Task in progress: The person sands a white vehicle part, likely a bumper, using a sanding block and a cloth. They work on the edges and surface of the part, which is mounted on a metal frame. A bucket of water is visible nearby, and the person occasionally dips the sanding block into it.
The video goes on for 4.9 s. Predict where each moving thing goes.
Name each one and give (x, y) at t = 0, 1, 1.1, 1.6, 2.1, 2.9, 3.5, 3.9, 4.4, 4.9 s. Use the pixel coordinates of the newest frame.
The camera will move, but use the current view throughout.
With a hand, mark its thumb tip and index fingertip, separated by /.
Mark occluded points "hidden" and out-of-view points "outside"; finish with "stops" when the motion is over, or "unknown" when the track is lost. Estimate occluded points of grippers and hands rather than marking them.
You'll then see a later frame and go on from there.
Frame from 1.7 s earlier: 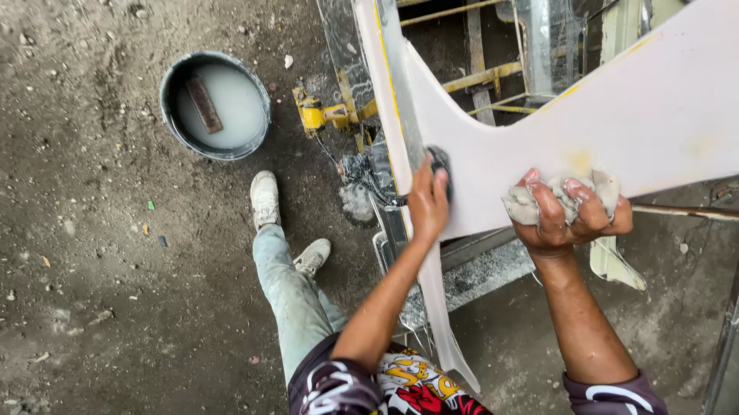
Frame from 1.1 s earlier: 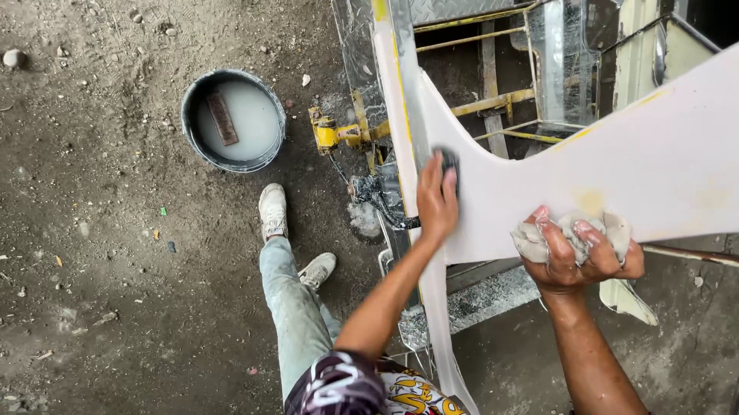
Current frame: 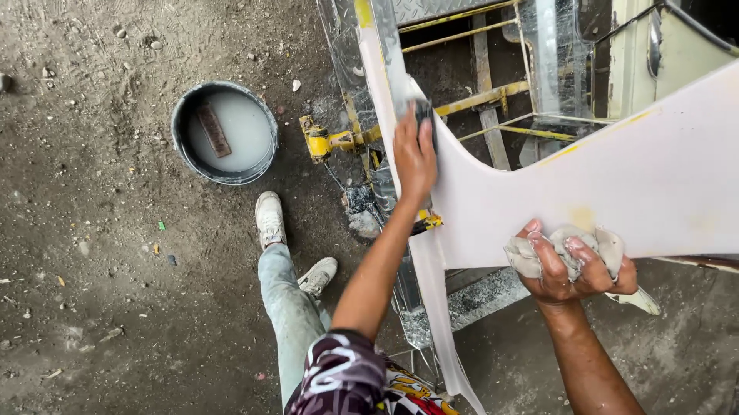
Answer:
black sanding block: (421, 121) (461, 192) (470, 203) (432, 147) (415, 121) (423, 128) (431, 141) (426, 133) (446, 171) (433, 152)
left hand: (425, 128)/(413, 111) (467, 206)/(452, 182) (475, 220)/(461, 193) (436, 151)/(422, 129) (421, 125)/(408, 105) (426, 132)/(414, 112) (437, 153)/(421, 130) (432, 141)/(416, 120) (449, 178)/(432, 156) (443, 161)/(428, 138)

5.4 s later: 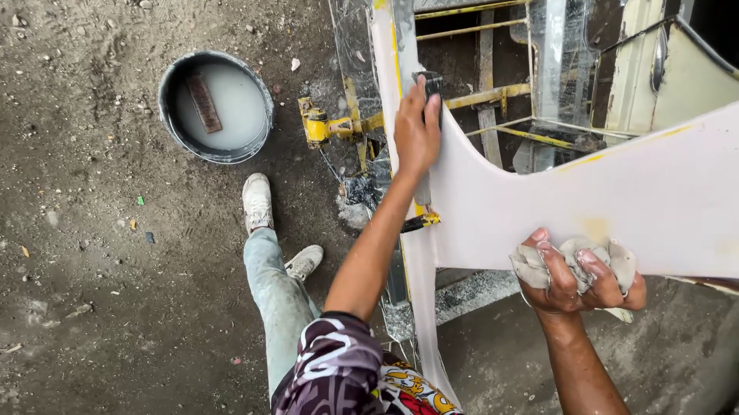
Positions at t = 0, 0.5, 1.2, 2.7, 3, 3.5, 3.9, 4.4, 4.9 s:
black sanding block: (428, 95) (446, 167) (455, 208) (447, 196) (434, 83) (456, 137) (456, 153) (438, 92) (451, 114)
wet grey-white cloth: (573, 264) (579, 262) (578, 261) (579, 260) (581, 264) (577, 263) (576, 265) (551, 293) (537, 173)
left hand: (441, 113)/(427, 89) (457, 178)/(440, 153) (464, 218)/(446, 194) (453, 209)/(440, 184) (444, 94)/(428, 71) (460, 154)/(447, 126) (464, 164)/(450, 135) (448, 101)/(434, 77) (462, 115)/(442, 95)
right hand: (543, 244)/(545, 261) (547, 244)/(550, 256) (547, 232)/(547, 242) (554, 229)/(555, 245) (554, 231)/(554, 247) (553, 229)/(556, 246) (547, 230)/(552, 248) (517, 273)/(539, 267) (502, 153)/(523, 164)

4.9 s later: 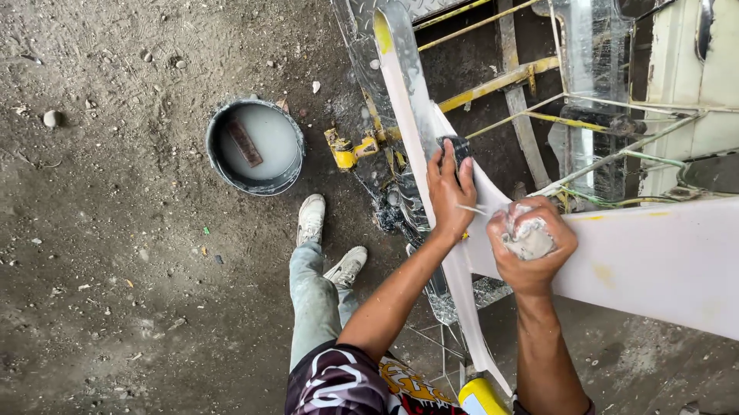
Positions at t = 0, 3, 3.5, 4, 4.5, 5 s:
black sanding block: (455, 154) (461, 152) (434, 131) (454, 146) (487, 204) (455, 168)
wet grey-white cloth: (529, 234) hidden (593, 288) (604, 288) (595, 289) (597, 293)
left hand: (464, 156)/(444, 137) (471, 173)/(453, 147) (452, 152)/(435, 128) (464, 168)/(450, 142) (487, 211)/(472, 183) (466, 186)/(450, 162)

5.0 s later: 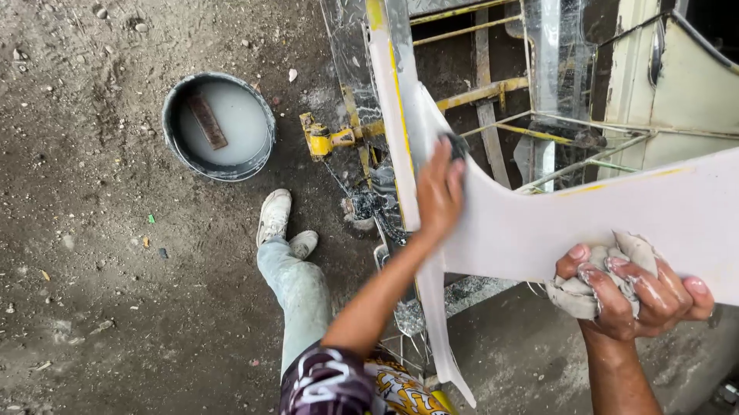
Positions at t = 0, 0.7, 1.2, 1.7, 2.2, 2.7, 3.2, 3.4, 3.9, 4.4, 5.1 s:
black sanding block: (453, 151) (481, 208) (483, 196) (443, 131) (433, 112) (448, 133) (470, 184) (427, 107) (439, 104) (468, 155) (468, 135)
wet grey-white cloth: (603, 277) (603, 274) (601, 275) (599, 274) (598, 273) (602, 275) (598, 275) (595, 279) (593, 278) (588, 286) (590, 294)
left hand: (462, 171)/(447, 145) (481, 217)/(466, 186) (484, 204)/(470, 173) (458, 151)/(444, 122) (451, 131)/(437, 106) (458, 146)/(442, 120) (472, 192)/(458, 162) (441, 126)/(427, 101) (453, 133)/(445, 103) (476, 161)/(467, 132) (475, 136)/(470, 111)
right hand: (581, 249)/(588, 273) (584, 253)/(591, 276) (580, 255)/(588, 278) (580, 250)/(589, 273) (580, 246)/(586, 269) (580, 252)/(586, 274) (578, 258)/(586, 281) (578, 260)/(585, 285) (573, 262)/(580, 286) (569, 264)/(574, 281) (562, 278)/(571, 283)

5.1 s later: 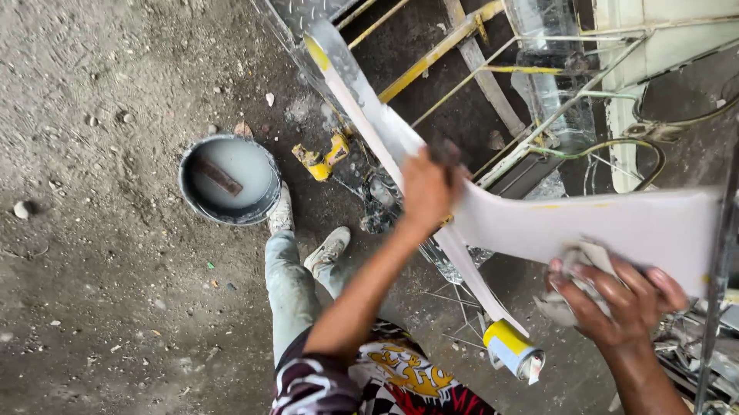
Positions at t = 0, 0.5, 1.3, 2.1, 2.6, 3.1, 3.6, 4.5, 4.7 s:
black sanding block: (445, 159) (459, 164) (415, 137) (398, 119) (451, 168) (432, 153) (398, 120) (484, 183) (420, 137)
wet grey-white cloth: (580, 285) (580, 268) stops
left hand: (451, 159)/(440, 136) (469, 181)/(459, 155) (434, 151)/(425, 126) (420, 132)/(409, 110) (455, 171)/(446, 148) (450, 171)/(443, 146) (423, 139)/(413, 116) (468, 184)/(465, 163) (446, 155)/(438, 133)
right hand: (556, 271)/(561, 280) (553, 262)/(566, 265) (561, 257)/(569, 266) (561, 255)/(566, 265) (566, 251)/(565, 261) (567, 255)/(570, 268) (569, 254)/(570, 267) (565, 253)/(569, 263) (562, 254)/(568, 268)

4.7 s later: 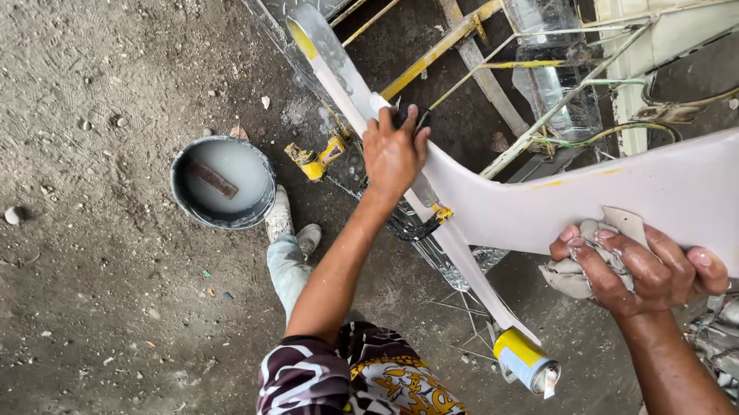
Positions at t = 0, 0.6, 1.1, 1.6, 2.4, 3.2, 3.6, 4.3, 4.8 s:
black sanding block: (410, 120) (457, 150) (448, 152) (394, 101) (391, 92) (400, 96) (403, 106) (398, 106) (413, 137)
wet grey-white cloth: (593, 255) (593, 256) (595, 256) (598, 266) (589, 262) (503, 197) (498, 199) (553, 233) (610, 269)
left hand: (439, 138)/(429, 115) (464, 159)/(453, 134) (457, 161)/(446, 136) (416, 117)/(405, 94) (415, 112)/(403, 87) (422, 115)/(412, 82) (430, 134)/(423, 100) (421, 131)/(419, 107) (426, 140)/(419, 115)
right hand: (572, 241)/(580, 255) (575, 244)/(581, 253) (574, 240)/(577, 248) (578, 253)/(584, 260) (574, 255)/(575, 259) (477, 166)/(498, 177) (480, 180)/(487, 181) (537, 207)/(542, 223) (571, 280)/(571, 282)

